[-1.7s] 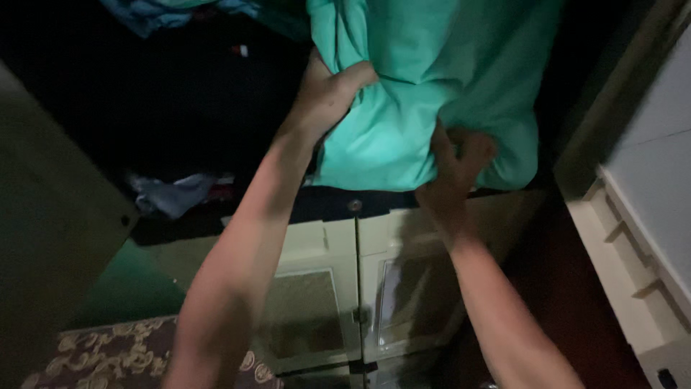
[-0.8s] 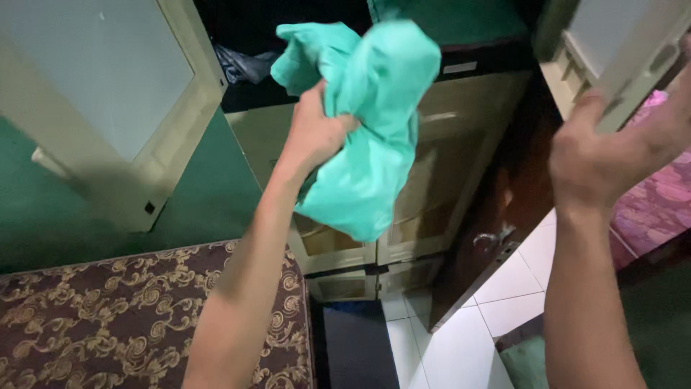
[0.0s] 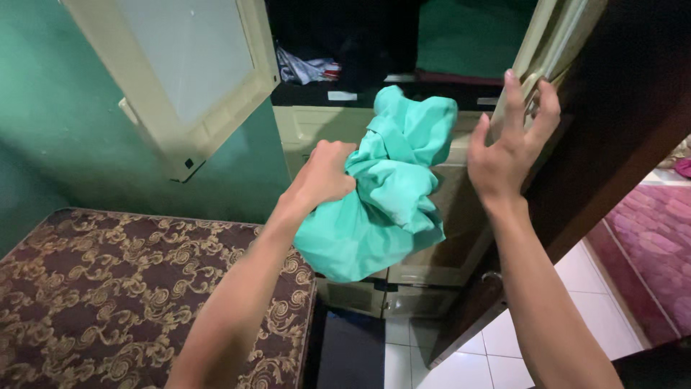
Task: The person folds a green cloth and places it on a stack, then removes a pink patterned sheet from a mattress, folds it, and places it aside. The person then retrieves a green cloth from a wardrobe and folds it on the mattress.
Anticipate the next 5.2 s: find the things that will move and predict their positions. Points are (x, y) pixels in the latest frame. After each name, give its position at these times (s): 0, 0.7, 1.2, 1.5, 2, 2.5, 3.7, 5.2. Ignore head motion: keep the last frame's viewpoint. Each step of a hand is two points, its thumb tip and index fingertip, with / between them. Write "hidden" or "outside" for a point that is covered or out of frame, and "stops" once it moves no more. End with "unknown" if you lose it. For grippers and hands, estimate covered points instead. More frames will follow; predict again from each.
mint green cloth: (378, 189) (379, 213) (364, 217) (397, 201) (438, 213) (534, 273) (600, 265) outside
cream wardrobe door with glass panel: (548, 54) (544, 34) (486, 52) (486, 52) (486, 52) (486, 52) hidden hidden
cream wardrobe door with glass panel: (181, 59) (181, 59) (181, 59) (181, 59) (241, 70) (289, 52) hidden hidden
left hand: (346, 176)/(362, 154) (338, 188)/(357, 174) (344, 173)/(362, 160) (203, 78)/(146, 33) (305, 82)/(257, 30) (392, 76)/(373, 15) (603, 179)/(633, 180) outside
right hand: (480, 120)/(507, 81) (437, 87)/(464, 43) (373, 199)/(361, 147) (409, 169)/(411, 158) (455, 180)/(461, 162) (573, 239)/(582, 219) (639, 226)/outside outside

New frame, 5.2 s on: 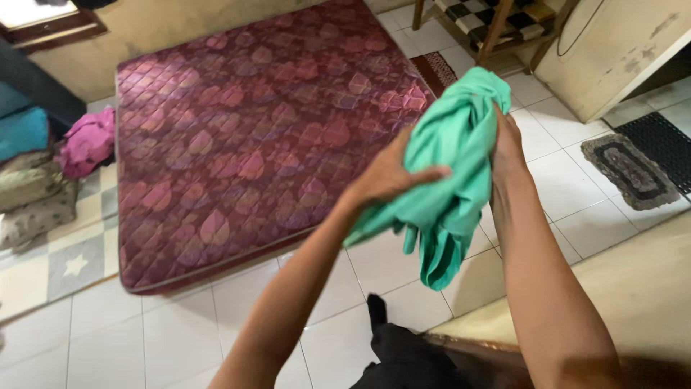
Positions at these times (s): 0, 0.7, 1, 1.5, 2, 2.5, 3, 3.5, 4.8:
mint green cloth: (451, 173) (429, 91) (410, 75) (371, 84) (360, 79) (385, 92) (338, 64) (362, 88) (365, 61)
left hand: (439, 169)/(418, 119) (356, 45)/(357, 28) (407, 66)/(413, 42) (371, 55)/(381, 42) (350, 43)/(364, 18) (330, 46)/(340, 38) (361, 31)/(366, 24) (341, 34)/(349, 29) outside
right hand: (485, 95)/(466, 93) (508, 72)/(500, 66) (445, 27)/(434, 23) (425, 33)/(413, 40) (399, 59)/(418, 36) (481, 70)/(480, 75) (369, 51)/(383, 40) (392, 40)/(392, 39) (383, 12)/outside

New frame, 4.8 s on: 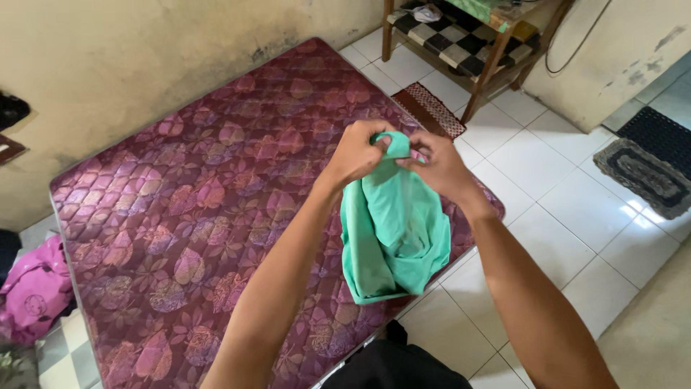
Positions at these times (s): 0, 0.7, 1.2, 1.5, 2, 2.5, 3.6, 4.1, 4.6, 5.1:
mint green cloth: (393, 227) (390, 225) (389, 232) (387, 233) (387, 238) (387, 239) (388, 236) (388, 219) (405, 201) (410, 221)
left hand: (389, 140)/(395, 136) (379, 158)/(374, 164) (393, 180)/(404, 182) (385, 167)/(396, 174) (393, 158)/(388, 180) (397, 158)/(401, 158) (392, 154)/(396, 160) (357, 165)/(374, 146) (324, 177)/(324, 179) (341, 184)/(359, 191)
right hand: (401, 163)/(401, 146) (416, 149)/(409, 146) (430, 147)/(416, 136) (417, 157)/(426, 160) (404, 181)/(411, 168) (402, 170)/(401, 159) (405, 187)/(409, 174) (418, 167)/(426, 163) (501, 127)/(514, 117) (517, 140)/(520, 137)

